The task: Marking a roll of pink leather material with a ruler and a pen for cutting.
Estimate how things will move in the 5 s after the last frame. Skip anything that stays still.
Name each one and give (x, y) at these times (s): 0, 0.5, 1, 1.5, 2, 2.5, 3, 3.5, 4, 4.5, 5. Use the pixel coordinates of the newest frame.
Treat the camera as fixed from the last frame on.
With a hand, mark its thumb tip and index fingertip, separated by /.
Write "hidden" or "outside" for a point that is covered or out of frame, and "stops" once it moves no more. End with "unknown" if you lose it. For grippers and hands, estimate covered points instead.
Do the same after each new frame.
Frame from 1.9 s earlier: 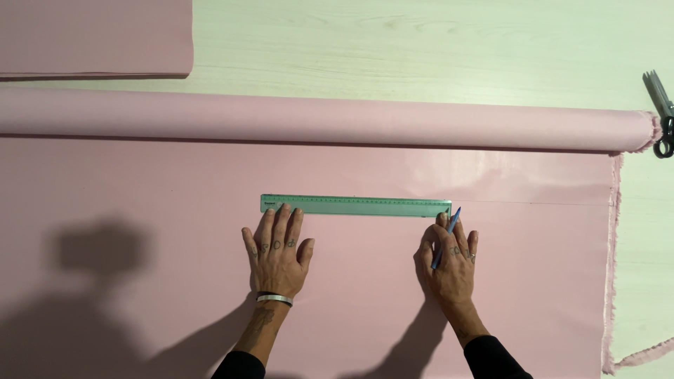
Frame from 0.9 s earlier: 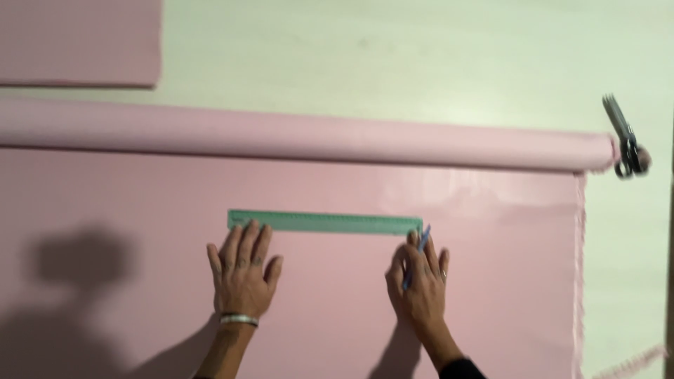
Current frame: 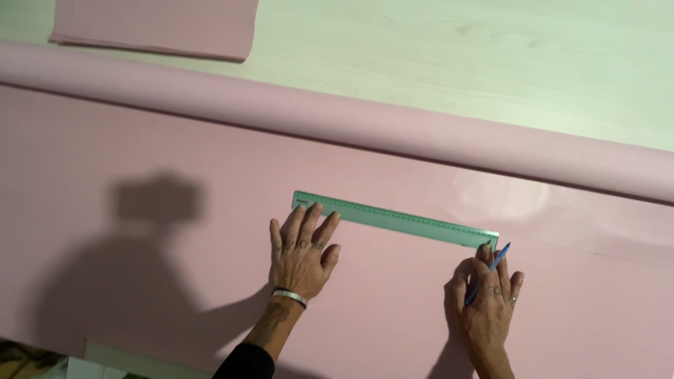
green transparent ruler: (396, 221) (392, 220) (393, 221) (394, 222) (393, 224) (396, 222) (398, 225) (400, 223) (396, 228) (388, 226) (364, 240)
blue pen: (489, 273) (491, 273) (492, 274) (490, 275) (554, 279) (555, 235) (557, 235) (531, 224) (375, 205) (430, 240) (494, 345)
left hand: (337, 248)/(335, 215) (340, 249)/(338, 217) (340, 249)/(337, 216) (338, 249)/(336, 216) (342, 252)/(341, 219) (347, 254)/(346, 222) (348, 253)/(347, 222) (349, 252)/(348, 220) (343, 253)/(339, 222) (338, 251)/(336, 215) (313, 262)/(308, 228)
right hand: (459, 279)/(475, 261) (462, 280)/(479, 261) (462, 280)/(478, 261) (461, 280)/(478, 262) (536, 274)/(539, 254) (562, 219)/(543, 236) (562, 215)/(546, 236) (527, 206)/(518, 224) (365, 194)/(368, 196) (426, 233)/(418, 232) (385, 319)/(401, 308)

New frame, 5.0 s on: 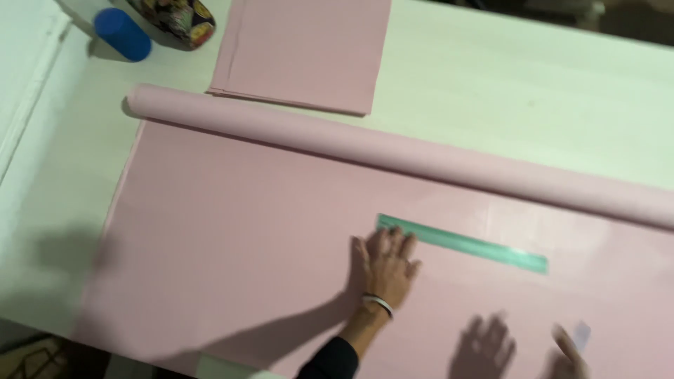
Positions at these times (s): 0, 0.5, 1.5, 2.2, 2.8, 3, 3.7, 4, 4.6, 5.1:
green transparent ruler: (462, 244) (309, 225) (333, 227) (340, 231) (337, 227) (336, 227) (341, 229) stops
blue pen: (578, 345) (413, 264) (417, 266) (418, 270) (418, 267) (418, 268) (421, 267) (423, 270) (451, 268) (470, 244)
left hand: (414, 266)/(409, 236) (268, 251)/(267, 223) (280, 245)/(283, 220) (281, 245)/(284, 219) (283, 244)/(285, 218) (283, 244)/(286, 219) (287, 248)/(288, 222) (288, 245)/(291, 220) (289, 248)/(296, 223) (291, 249)/(299, 225)
right hand: (464, 332)/(480, 319) (393, 271)/(405, 251) (396, 269)/(412, 253) (395, 272)/(411, 257) (397, 271)/(413, 254) (396, 271)/(412, 254) (403, 271)/(418, 253) (400, 272)/(417, 255) (436, 264)/(443, 248) (472, 234)/(463, 242)

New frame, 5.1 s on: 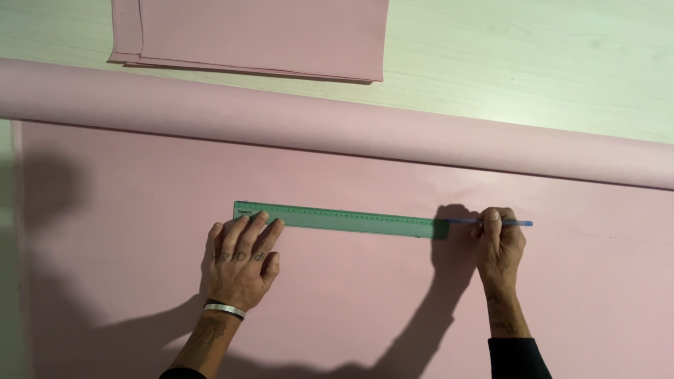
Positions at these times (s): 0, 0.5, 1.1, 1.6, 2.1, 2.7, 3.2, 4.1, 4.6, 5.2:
green transparent ruler: (341, 220) (344, 218) (342, 224) (335, 217) (334, 229) (160, 226) (137, 210) (136, 206) (133, 205) (141, 202)
blue pen: (491, 222) (479, 217) (290, 216) (401, 216) (400, 284) (266, 248) (255, 236) (251, 232) (249, 229) (255, 226)
left hand: (276, 252)/(281, 223) (279, 251)/(283, 221) (270, 257)/(269, 232) (272, 253)/(274, 220) (272, 257)/(270, 223) (92, 259)/(81, 227) (80, 250)/(57, 213) (70, 242)/(50, 208) (72, 240)/(52, 206) (78, 238)/(60, 204)
right hand: (495, 211)/(481, 218) (477, 207)/(467, 215) (280, 218)/(287, 214) (394, 217)/(389, 208) (379, 287)/(382, 268) (259, 261)/(256, 239) (240, 259)/(241, 234) (232, 256)/(238, 225) (232, 254)/(238, 222) (238, 251)/(242, 219)

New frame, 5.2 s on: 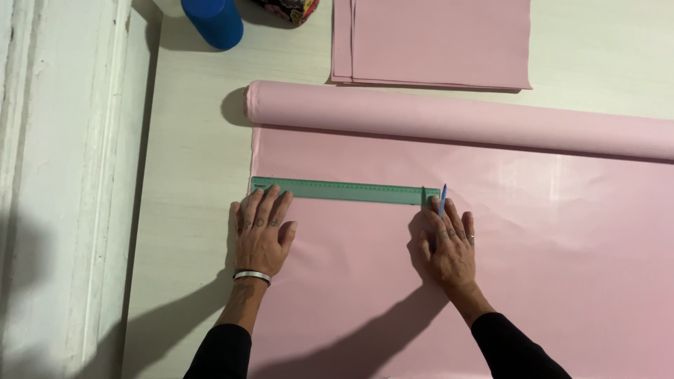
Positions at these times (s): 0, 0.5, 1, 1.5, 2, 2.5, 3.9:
blue pen: (441, 211) (441, 210) (439, 211) (439, 213) (440, 210) (443, 211) (288, 168)
left hand: (294, 224)/(289, 193) (294, 224)/(289, 193) (295, 223)/(289, 192) (293, 225)/(288, 193) (295, 225)/(289, 193) (297, 224)/(292, 192) (293, 223)/(284, 206)
right hand: (423, 234)/(427, 205) (422, 233)/(426, 205) (423, 234)/(426, 206) (420, 238)/(425, 209) (422, 235)/(427, 208) (425, 233)/(429, 206) (294, 168)/(293, 166)

